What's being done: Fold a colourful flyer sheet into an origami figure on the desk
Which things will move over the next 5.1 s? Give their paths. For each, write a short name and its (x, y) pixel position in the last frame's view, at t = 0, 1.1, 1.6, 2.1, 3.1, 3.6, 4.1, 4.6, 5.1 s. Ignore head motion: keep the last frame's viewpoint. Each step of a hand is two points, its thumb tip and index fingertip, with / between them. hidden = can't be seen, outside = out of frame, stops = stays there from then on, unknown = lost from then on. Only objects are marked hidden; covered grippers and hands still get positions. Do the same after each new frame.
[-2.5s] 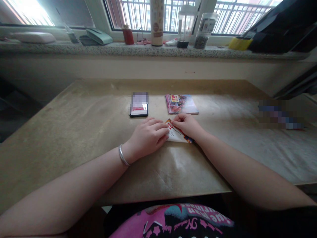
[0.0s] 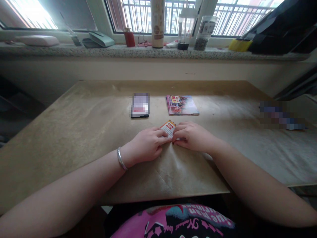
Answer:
left hand: (161, 146)/(172, 141) (160, 149)/(172, 141) (162, 144)/(172, 142) (161, 138)/(169, 136) (161, 138)/(169, 136) (160, 138)/(169, 136) (160, 138)/(169, 136) (161, 138)/(169, 136) (156, 138)/(167, 137)
right hand: (175, 142)/(174, 144) (186, 141)/(183, 145) (187, 141)/(183, 145) (182, 134)/(179, 138) (189, 133)/(185, 136) (195, 133)/(190, 136) (200, 130)/(195, 132) (178, 137)/(172, 139) (179, 137)/(173, 138)

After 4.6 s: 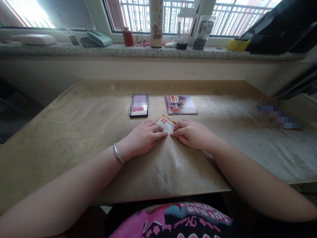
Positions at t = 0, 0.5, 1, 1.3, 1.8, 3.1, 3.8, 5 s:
left hand: (160, 137)/(168, 135) (156, 137)/(166, 136) (150, 137)/(157, 137) (147, 137)/(153, 138) (139, 138)/(145, 140) (154, 134)/(157, 132) (159, 130)/(157, 131) (158, 129)/(155, 131)
right hand: (177, 136)/(171, 138) (178, 136)/(172, 137) (178, 136)/(172, 138) (178, 136)/(172, 138) (179, 136)/(172, 138) (180, 134)/(176, 128) (171, 129)/(171, 131) (175, 130)/(174, 131)

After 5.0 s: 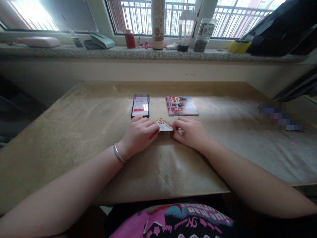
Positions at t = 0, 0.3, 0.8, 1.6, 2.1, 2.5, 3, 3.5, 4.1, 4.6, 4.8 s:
colourful square flyer sheet: (163, 126) (162, 125) (158, 123) (162, 125) (164, 126) (165, 127) (167, 127) (169, 126) (173, 125) (172, 129) (169, 132)
left hand: (159, 130)/(156, 132) (159, 130)/(156, 132) (153, 126)/(150, 129) (156, 129)/(154, 130) (160, 132)/(159, 133) (164, 133)/(160, 135) (159, 131)/(155, 133) (153, 128)/(148, 130) (150, 126)/(147, 129) (149, 125)/(147, 126) (153, 130)/(152, 128)
right hand: (176, 131)/(175, 132) (179, 129)/(178, 129) (186, 126)/(185, 126) (174, 130)/(176, 129) (168, 133)/(170, 134) (168, 134)/(170, 135) (174, 132)/(177, 134) (179, 130)/(181, 133) (182, 130)/(184, 132) (182, 133)/(184, 134) (179, 137)/(179, 138)

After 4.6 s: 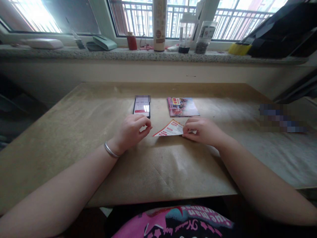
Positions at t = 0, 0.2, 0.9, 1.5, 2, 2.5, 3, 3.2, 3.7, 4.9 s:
colourful square flyer sheet: (174, 130) (170, 133) (168, 131) (168, 131) (169, 131) (169, 131) (170, 134) (169, 133) (167, 132) (171, 135)
left hand: (150, 126)/(148, 127) (155, 131)/(154, 129) (160, 140)/(163, 128) (160, 140)/(165, 130) (160, 140)/(165, 134) (160, 140)/(165, 134) (161, 139)/(167, 132) (161, 142)/(165, 120) (160, 138)/(168, 128) (163, 155)/(174, 139)
right hand: (184, 134)/(186, 135) (180, 138)/(180, 139) (176, 134)/(172, 121) (175, 133)/(170, 118) (176, 125)/(171, 121) (176, 125)/(173, 119) (176, 125)/(173, 120) (176, 124)/(174, 126) (181, 125)/(176, 128) (193, 136)/(191, 141)

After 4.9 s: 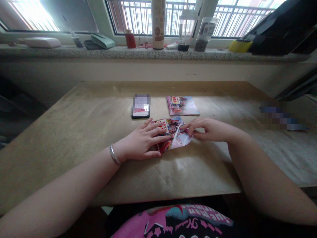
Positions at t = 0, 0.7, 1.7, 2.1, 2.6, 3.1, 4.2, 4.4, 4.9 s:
left hand: (162, 155)/(173, 138) (163, 155)/(175, 141) (161, 141)/(159, 124) (154, 132)/(155, 122) (153, 130)/(154, 123) (151, 131)/(153, 131) (163, 142)/(166, 132) (160, 138)/(162, 133) (147, 136)/(146, 137)
right hand: (192, 135)/(191, 140) (180, 139)/(175, 134) (179, 134)/(176, 122) (178, 135)/(174, 118) (178, 133)/(178, 126) (181, 128)/(184, 129) (178, 135)/(167, 131) (179, 134)/(171, 133) (193, 132)/(186, 132)

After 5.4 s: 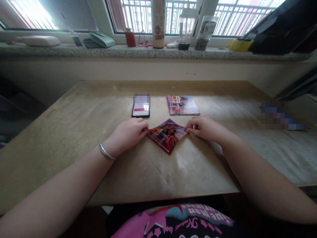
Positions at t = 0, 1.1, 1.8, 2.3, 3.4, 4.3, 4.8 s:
colourful square flyer sheet: (168, 135) (164, 130) (164, 132) (164, 131) (165, 129) (164, 128) (162, 127)
left hand: (147, 130)/(145, 132) (155, 133)/(155, 130) (158, 151)/(166, 132) (160, 159)/(167, 136) (164, 152)/(167, 141) (164, 157)/(170, 138) (163, 143)/(163, 142)
right hand: (188, 130)/(187, 131) (183, 128)/(180, 124) (177, 144)/(169, 135) (177, 140)/(176, 140) (181, 137)/(179, 136) (177, 136)/(178, 136) (176, 139)/(177, 139)

